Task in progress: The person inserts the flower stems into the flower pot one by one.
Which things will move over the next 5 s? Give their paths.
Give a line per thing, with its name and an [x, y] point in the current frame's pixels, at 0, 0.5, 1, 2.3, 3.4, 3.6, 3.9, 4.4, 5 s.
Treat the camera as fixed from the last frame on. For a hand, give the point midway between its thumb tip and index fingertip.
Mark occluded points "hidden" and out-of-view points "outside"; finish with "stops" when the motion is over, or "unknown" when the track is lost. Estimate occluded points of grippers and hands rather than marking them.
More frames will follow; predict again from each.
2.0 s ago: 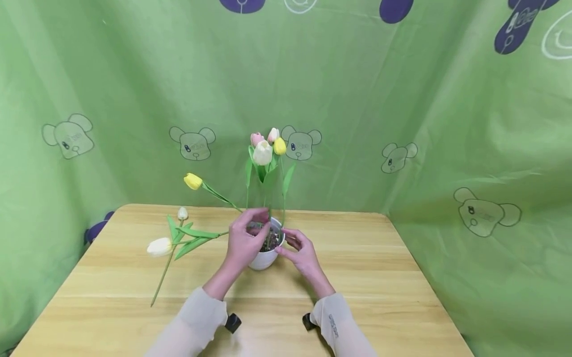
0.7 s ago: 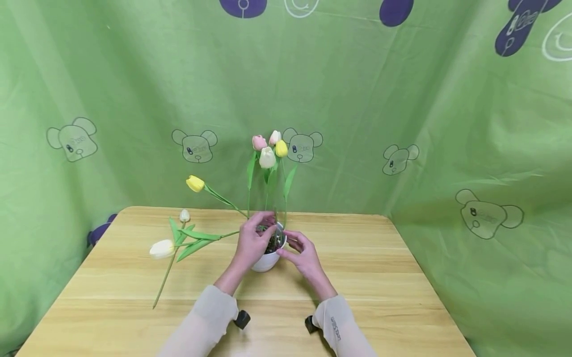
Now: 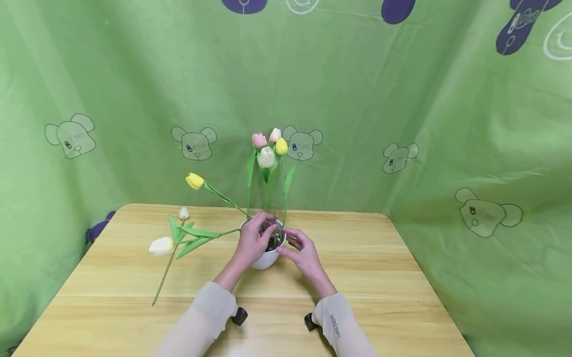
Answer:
left hand: [290, 222] [292, 225] [290, 224] [291, 222] [289, 219] [289, 219] [291, 221] [281, 248] [221, 263]

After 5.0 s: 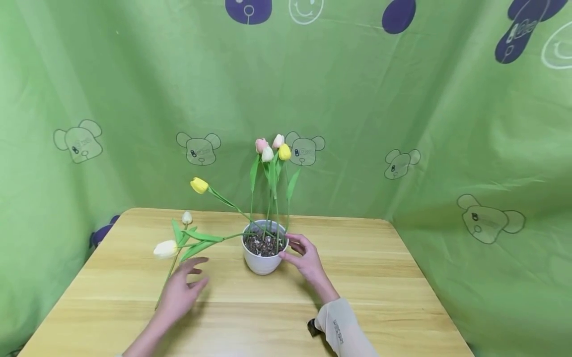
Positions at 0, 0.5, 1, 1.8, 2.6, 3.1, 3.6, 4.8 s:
white tulip: [178, 253] [178, 253] [178, 254] [170, 254] [160, 258] [153, 250] [150, 245] [186, 241]
left hand: [223, 267] [184, 262] [180, 262] [182, 265] [175, 266] [168, 264] [167, 262] [203, 276]

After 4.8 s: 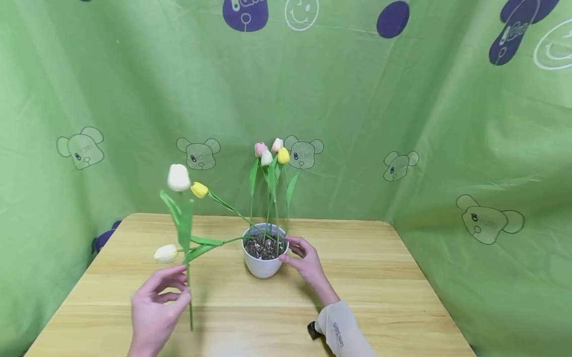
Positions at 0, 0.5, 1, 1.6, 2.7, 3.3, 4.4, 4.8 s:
white tulip: [186, 243] [234, 238] [264, 215] [271, 192] [268, 199] stops
left hand: [203, 278] [247, 269] [273, 248] [283, 221] [279, 228] stops

